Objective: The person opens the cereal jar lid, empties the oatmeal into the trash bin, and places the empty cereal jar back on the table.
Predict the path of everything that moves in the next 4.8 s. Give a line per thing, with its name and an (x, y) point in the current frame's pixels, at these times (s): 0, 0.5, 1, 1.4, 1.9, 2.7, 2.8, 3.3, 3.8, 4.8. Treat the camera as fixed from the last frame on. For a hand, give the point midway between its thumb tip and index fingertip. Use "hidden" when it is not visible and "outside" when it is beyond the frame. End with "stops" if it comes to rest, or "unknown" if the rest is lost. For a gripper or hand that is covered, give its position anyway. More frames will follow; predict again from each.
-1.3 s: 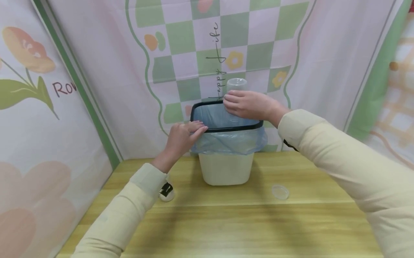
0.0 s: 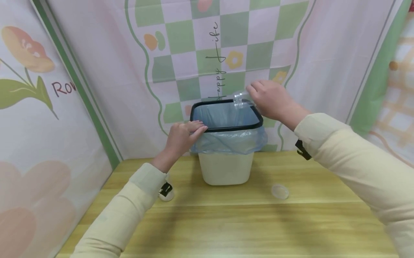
clear plastic jar: (250, 97) (254, 96) (258, 96) (263, 98) (270, 101) (275, 109) (276, 111) (280, 123) (282, 134) (278, 158)
right hand: (261, 92) (269, 97) (273, 99) (276, 101) (281, 106) (287, 117) (287, 118) (289, 126) (290, 134) (286, 159)

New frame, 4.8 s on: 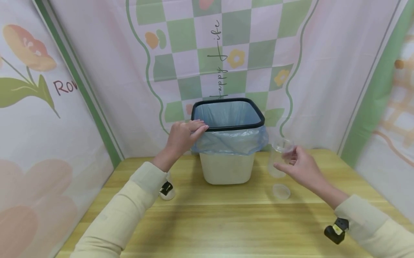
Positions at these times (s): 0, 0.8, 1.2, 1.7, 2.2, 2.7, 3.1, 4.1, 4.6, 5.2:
clear plastic jar: (280, 158) (270, 179) (266, 185) stops
left hand: (215, 126) (216, 126) (216, 126) (216, 126) (216, 127) (216, 127) (214, 124) (183, 136) (169, 149) (164, 164)
right hand: (288, 159) (278, 178) (273, 185) (272, 187) (272, 188) (272, 187) (273, 185) (280, 179) (285, 175) (283, 174)

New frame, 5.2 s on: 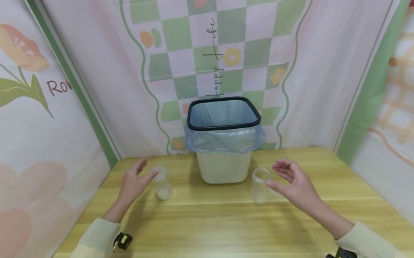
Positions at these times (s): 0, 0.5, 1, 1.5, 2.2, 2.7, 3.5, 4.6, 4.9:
clear plastic jar with oatmeal: (162, 183) (162, 183) (161, 183) (162, 183) (164, 186) (174, 191) (194, 203) (209, 208) (209, 209)
translucent round jar lid: (159, 172) (159, 172) (158, 172) (158, 172) (161, 174) (175, 178) (198, 189) (218, 197) (219, 197)
left hand: (161, 164) (162, 172) (168, 179) (172, 181) (174, 182) (185, 188) (205, 201) (220, 209) (222, 209)
right hand: (279, 173) (267, 179) (253, 190) (244, 197) (233, 206) (228, 206) (224, 200) stops

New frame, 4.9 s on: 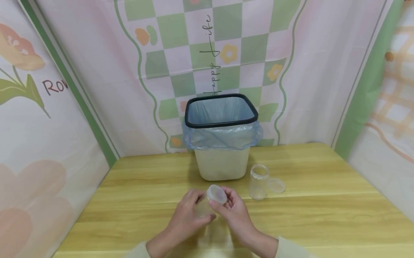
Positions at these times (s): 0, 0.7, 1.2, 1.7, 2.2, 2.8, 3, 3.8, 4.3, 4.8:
clear plastic jar with oatmeal: (207, 206) (209, 209) (213, 214) (211, 208) (211, 206) (212, 208) stops

